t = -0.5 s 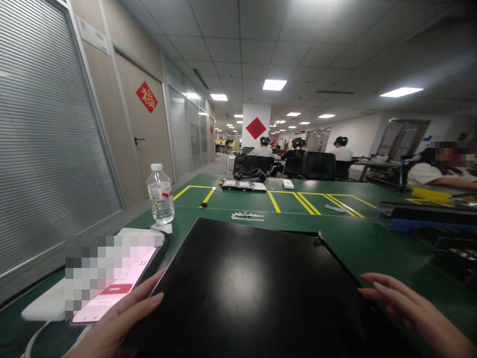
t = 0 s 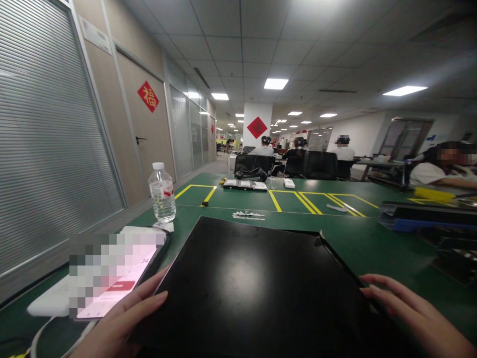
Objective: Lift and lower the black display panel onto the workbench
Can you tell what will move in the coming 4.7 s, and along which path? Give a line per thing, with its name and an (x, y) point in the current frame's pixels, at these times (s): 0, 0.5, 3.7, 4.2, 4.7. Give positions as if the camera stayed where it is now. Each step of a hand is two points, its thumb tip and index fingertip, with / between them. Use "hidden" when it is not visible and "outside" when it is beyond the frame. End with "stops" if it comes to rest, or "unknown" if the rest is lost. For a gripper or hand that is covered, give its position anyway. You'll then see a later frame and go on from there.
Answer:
black display panel: (253, 278) (253, 278) (258, 288) stops
left hand: (168, 286)/(166, 268) (166, 286)/(167, 270) (173, 296)/(178, 281) (171, 300)/(181, 277) (163, 334)/(180, 292)

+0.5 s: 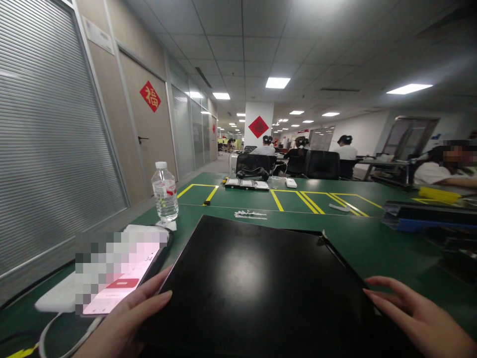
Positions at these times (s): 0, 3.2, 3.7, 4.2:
black display panel: (256, 276) (261, 287) stops
left hand: (170, 283)/(170, 268) (177, 294)/(182, 279) (175, 297)/(184, 275) (167, 331)/(184, 289)

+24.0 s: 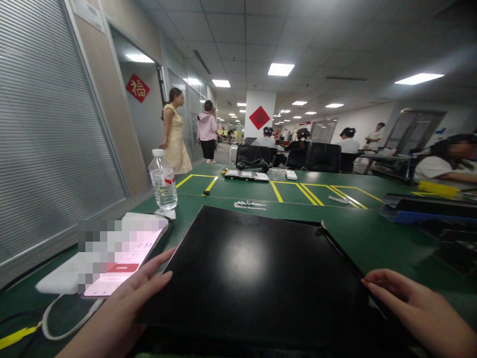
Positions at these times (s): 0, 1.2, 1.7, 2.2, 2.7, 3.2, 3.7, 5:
black display panel: (257, 265) (259, 270) stops
left hand: (176, 264)/(174, 249) (174, 274)/(177, 255) (176, 283)/(179, 261) (177, 285)/(181, 263) (176, 285)/(180, 264) (177, 291)/(180, 266) (180, 292)/(178, 267) (167, 328)/(189, 284)
right hand: (368, 281)/(365, 285) (372, 281)/(365, 277) (370, 280)/(365, 275) (374, 277)/(366, 275) (373, 279)/(366, 277) (371, 282)/(364, 279) (370, 285)/(363, 277) (373, 339)/(356, 277)

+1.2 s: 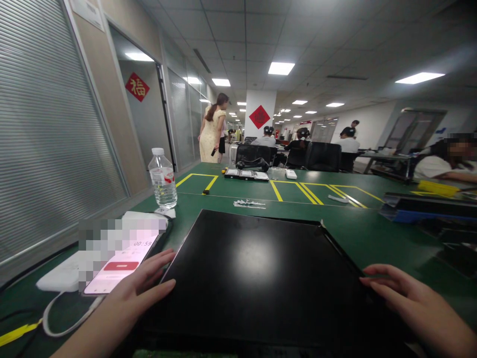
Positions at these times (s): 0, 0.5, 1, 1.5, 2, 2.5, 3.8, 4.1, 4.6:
left hand: (173, 271)/(177, 253) (176, 281)/(178, 259) (176, 283)/(180, 262) (175, 283)/(180, 262) (177, 288)/(180, 264) (179, 290)/(178, 265) (166, 325)/(188, 282) (161, 324)/(188, 282) (161, 324)/(190, 290)
right hand: (370, 279)/(364, 275) (369, 278)/(363, 273) (372, 275)/(365, 273) (371, 276)/(364, 275) (369, 280)/(363, 277) (368, 283)/(361, 275) (371, 336)/(355, 275) (372, 338)/(353, 274) (369, 334)/(351, 274)

